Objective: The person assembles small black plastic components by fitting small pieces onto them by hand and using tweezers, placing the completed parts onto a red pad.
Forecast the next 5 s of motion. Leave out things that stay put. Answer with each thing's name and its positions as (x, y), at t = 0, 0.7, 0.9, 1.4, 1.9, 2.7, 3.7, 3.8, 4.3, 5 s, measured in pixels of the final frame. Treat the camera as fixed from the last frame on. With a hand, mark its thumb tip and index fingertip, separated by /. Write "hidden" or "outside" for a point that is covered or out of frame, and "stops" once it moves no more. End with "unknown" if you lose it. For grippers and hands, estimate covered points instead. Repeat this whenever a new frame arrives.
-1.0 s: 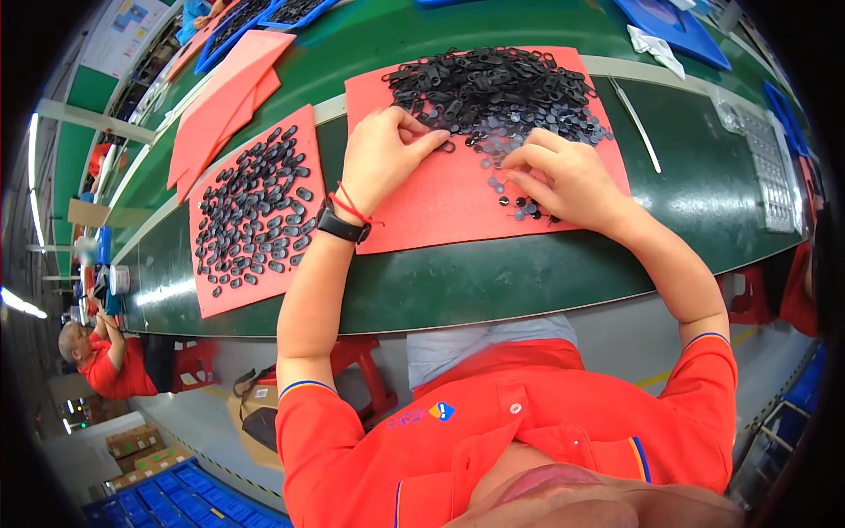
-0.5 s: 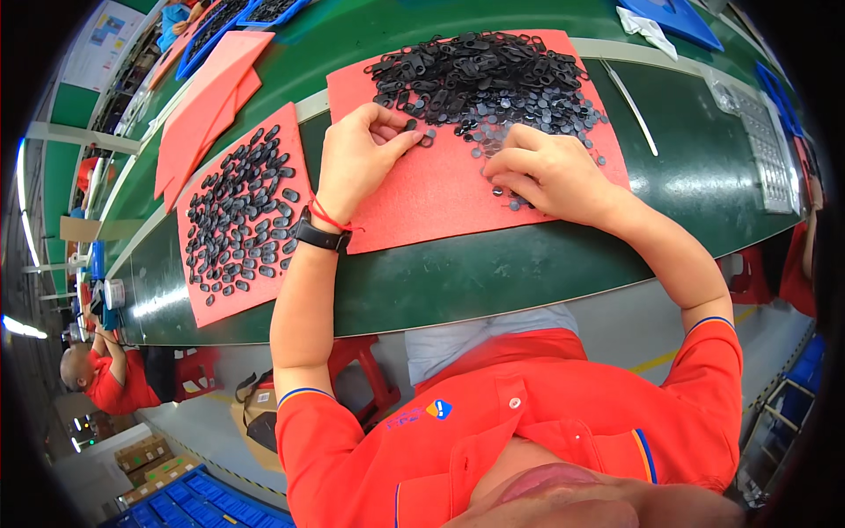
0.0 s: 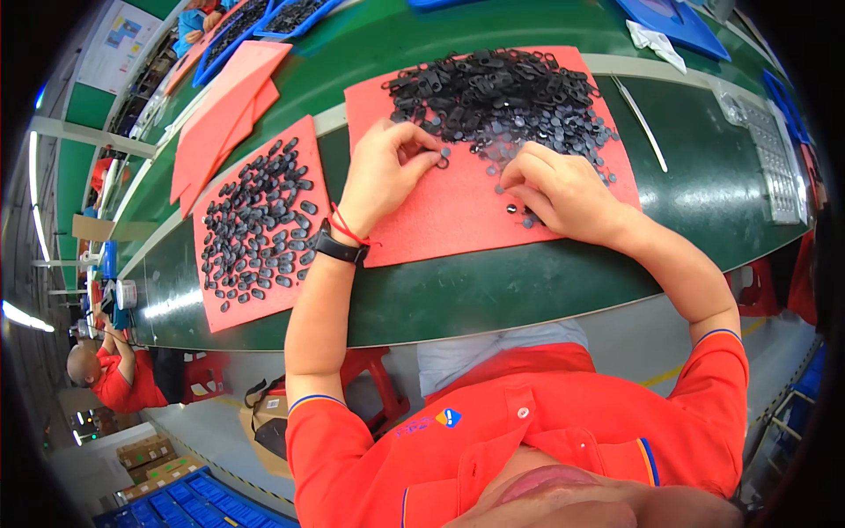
black oval plastic shell: (441, 161) (441, 156) (456, 158) (500, 165) (499, 167) (501, 174) (505, 178) (505, 180) (503, 188) (506, 191)
left hand: (434, 158)/(430, 147) (435, 158)/(428, 149) (420, 132)/(413, 126) (492, 164)/(490, 155) (488, 165)/(499, 151) (493, 172)/(501, 156) (496, 179)/(504, 164) (497, 179)/(504, 164) (498, 181)/(503, 172) (501, 184)/(506, 176)
right hand: (521, 188)/(513, 179) (525, 186)/(518, 180) (524, 185)/(518, 180) (522, 178)/(526, 170) (517, 166)/(526, 163) (514, 167)/(526, 170) (513, 167)/(523, 175) (513, 167)/(523, 175) (511, 178)/(518, 181) (513, 183)/(523, 185)

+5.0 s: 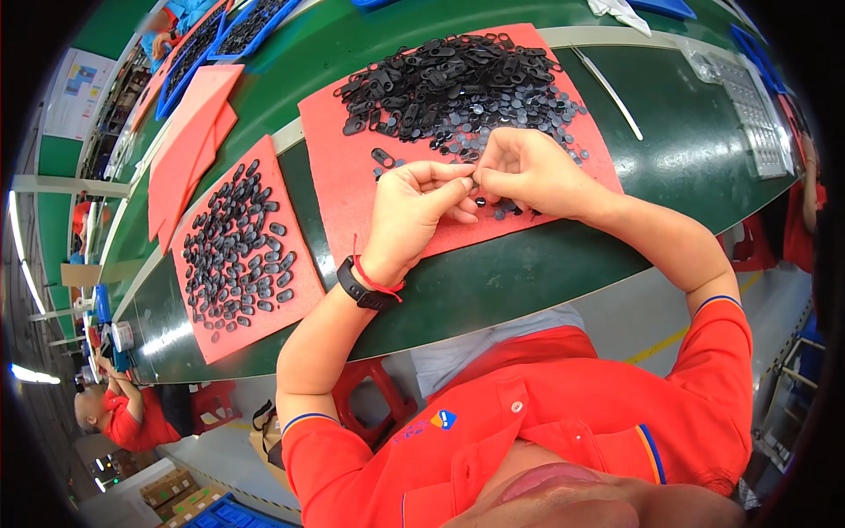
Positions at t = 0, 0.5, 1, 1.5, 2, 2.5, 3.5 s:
left hand: (466, 178)/(471, 169) (470, 175)/(474, 168) (466, 173)/(471, 163) (468, 175)/(472, 165) (360, 150)/(362, 137) (231, 209)/(229, 205) (360, 136)/(359, 124)
right hand: (479, 176)/(491, 175) (481, 179)/(494, 176) (479, 169)/(488, 169) (479, 176)/(489, 175) (478, 173)/(481, 172) (478, 201)/(480, 193) (497, 199)/(492, 187)

